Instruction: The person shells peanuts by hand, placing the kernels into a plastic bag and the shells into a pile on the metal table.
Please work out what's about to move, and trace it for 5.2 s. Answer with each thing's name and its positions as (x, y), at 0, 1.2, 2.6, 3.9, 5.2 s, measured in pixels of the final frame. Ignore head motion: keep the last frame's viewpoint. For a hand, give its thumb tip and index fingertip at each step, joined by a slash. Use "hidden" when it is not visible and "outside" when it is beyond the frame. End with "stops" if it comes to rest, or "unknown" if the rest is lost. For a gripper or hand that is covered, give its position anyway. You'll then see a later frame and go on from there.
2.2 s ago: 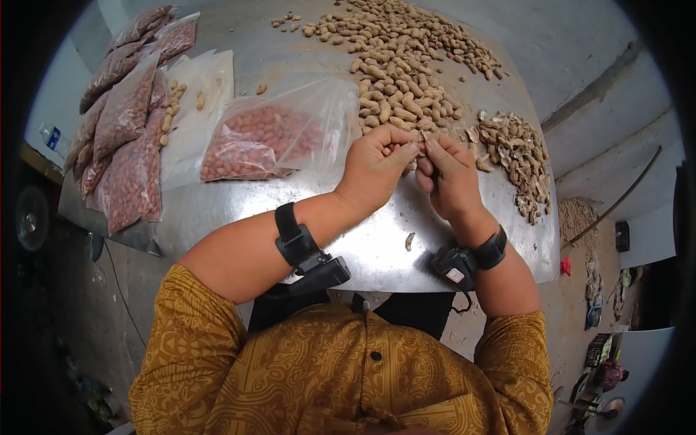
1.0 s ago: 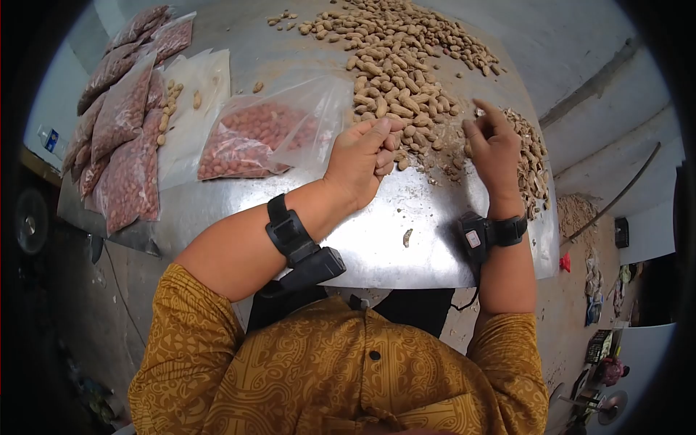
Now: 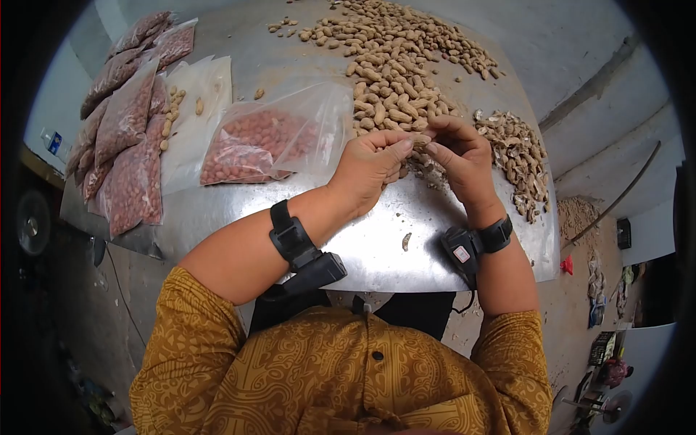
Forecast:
peanut in shell: (421, 140) (416, 146) (398, 145) (422, 151) (412, 149)
left hand: (410, 143)/(416, 137) (409, 144)/(411, 140) (392, 140)/(401, 146) (425, 162)/(430, 146) (404, 142)/(410, 153)
right hand: (428, 149)/(429, 129) (422, 146)/(420, 139) (411, 154)/(407, 140) (431, 150)/(425, 123) (418, 161)/(416, 140)

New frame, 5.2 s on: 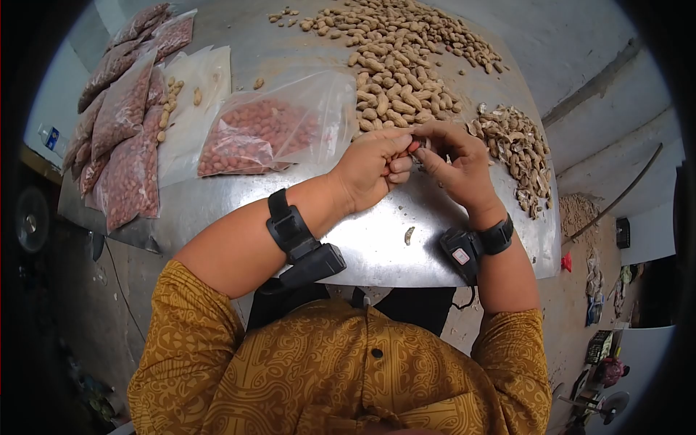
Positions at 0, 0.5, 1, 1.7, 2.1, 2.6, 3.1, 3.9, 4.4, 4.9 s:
peanut in shell: hidden hidden hidden (425, 136) (420, 141) (419, 138) (417, 127) (410, 136) (475, 108) hidden
handful of red peanut kernels: (390, 164) (391, 168) (392, 157) (394, 141) (391, 139) (390, 138) (388, 134) (387, 151) hidden hidden
left hand: (408, 134)/(414, 145) (406, 145)/(409, 152) (393, 124)/(409, 125) (420, 139)/(425, 129) (416, 140)/(421, 130) (414, 139)/(415, 134) (409, 131)/(413, 130) (397, 125)/(414, 125) (395, 126)/(406, 122) (391, 119)/(402, 118)
right hand: (422, 153)/(421, 132) (414, 159)/(414, 140) (441, 142)/(442, 131) (435, 137)/(427, 122) (420, 143)/(413, 136) (419, 145)/(415, 142) (425, 134)/(416, 138) (417, 144)/(418, 132) (473, 119)/(480, 107) (431, 147)/(426, 134)

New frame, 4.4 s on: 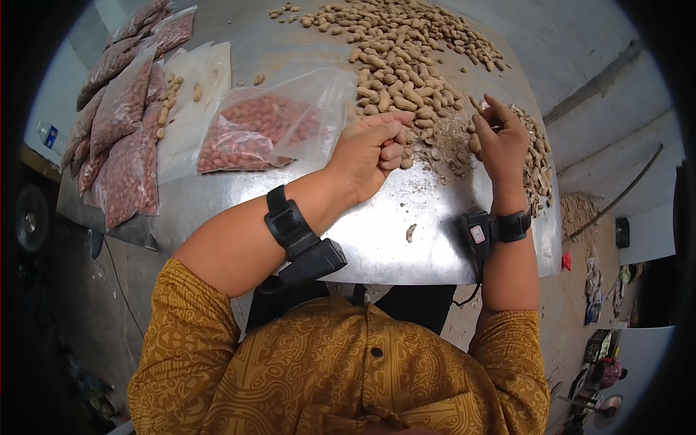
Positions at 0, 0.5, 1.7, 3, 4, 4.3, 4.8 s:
peanut in shell: hidden hidden hidden hidden hidden (407, 134) (423, 125)
left hand: (398, 122)/(408, 119) (394, 115)/(405, 115) (390, 104)/(400, 109) (402, 125)/(408, 127) (416, 140)/(416, 137) (413, 136)/(413, 138) (405, 119)/(414, 124)
right hand: (476, 116)/(482, 104) (433, 144)/(428, 131) (423, 118)/(420, 102) (485, 82)/(476, 74) (417, 143)/(397, 117) (410, 141)/(394, 121) (429, 128)/(425, 109)

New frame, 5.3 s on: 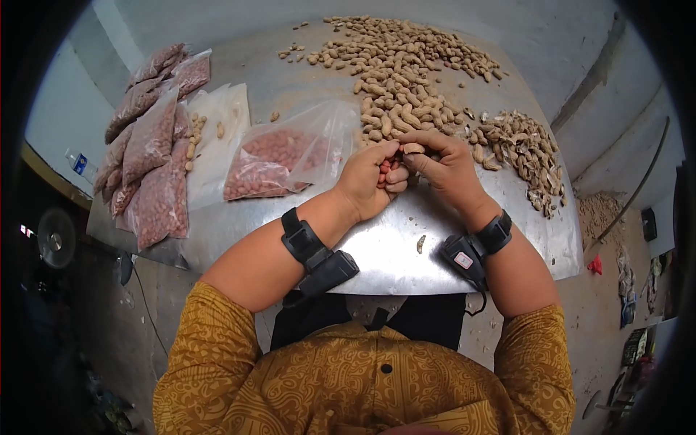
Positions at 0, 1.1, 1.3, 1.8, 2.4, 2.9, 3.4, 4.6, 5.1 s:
peanut in shell: hidden hidden hidden (462, 129) (435, 151) (424, 154) (423, 153) (410, 143) (407, 146)
left hand: (393, 142)/(401, 149) (354, 139)/(347, 134) (335, 151)/(329, 144) (435, 167)/(441, 147) (432, 149)/(436, 146) (426, 155)/(426, 157) (431, 157)/(429, 158) (401, 139)/(417, 146) (404, 144)/(416, 151)
right hand: (408, 155)/(403, 139) (500, 123)/(494, 114) (492, 120)/(486, 112) (468, 134)/(463, 120) (439, 157)/(440, 142) (423, 164)/(417, 151) (429, 170)/(417, 143) (424, 153)/(414, 136) (422, 153)/(410, 140)

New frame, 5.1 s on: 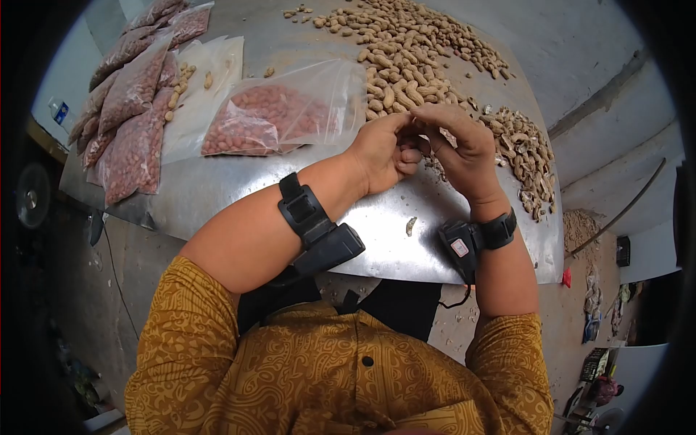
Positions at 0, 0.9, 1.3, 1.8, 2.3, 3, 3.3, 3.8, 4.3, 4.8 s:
peanut in shell: (414, 120) (421, 123) (498, 104) hidden hidden hidden hidden hidden hidden hidden
peanut in shell: hidden hidden hidden hidden hidden hidden hidden (424, 97) (440, 112) (438, 113)
left hand: (409, 118)/(421, 127) (413, 109)/(427, 131) (408, 107)/(433, 124) (415, 113)/(431, 125) (427, 130)/(437, 140) (430, 136)/(437, 143) (432, 135)/(438, 144) (428, 130)/(436, 133) (432, 123)/(440, 117) (433, 126)/(432, 112)
right hand: (430, 129)/(421, 113) (432, 132)/(432, 119) (499, 107)/(504, 99) (474, 111)/(468, 87) (455, 115)/(439, 96) (433, 111)/(427, 92) (422, 107)/(424, 94) (430, 103)/(428, 91) (441, 119)/(437, 101) (440, 116)/(437, 109)

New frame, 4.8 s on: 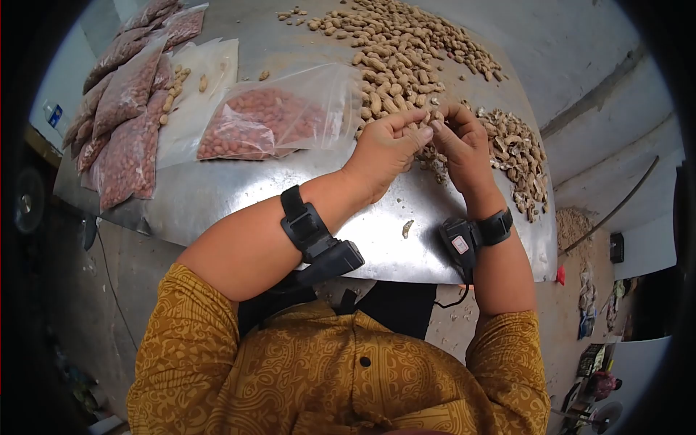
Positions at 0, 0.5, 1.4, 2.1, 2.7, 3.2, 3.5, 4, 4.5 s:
peanut in shell: (434, 117) (434, 119) (422, 124) (432, 116) (427, 120) (425, 128) (470, 108) hidden hidden
peanut in shell: hidden hidden hidden hidden hidden hidden hidden (420, 136) (430, 126)
left hand: (429, 130)/(428, 116) (428, 130)/(427, 119) (421, 121)/(422, 128) (410, 111)/(417, 120) (417, 118)/(421, 127) (397, 109)/(413, 127) (387, 102)/(415, 120) (388, 100)/(411, 117) (420, 119)/(423, 119)
right hand: (436, 120)/(433, 113) (444, 117)/(439, 109) (420, 135)/(418, 113) (428, 127)/(435, 101) (429, 126)/(426, 109) (430, 129)/(424, 113) (472, 113)/(470, 98) (430, 138)/(426, 123) (435, 135)/(437, 121)

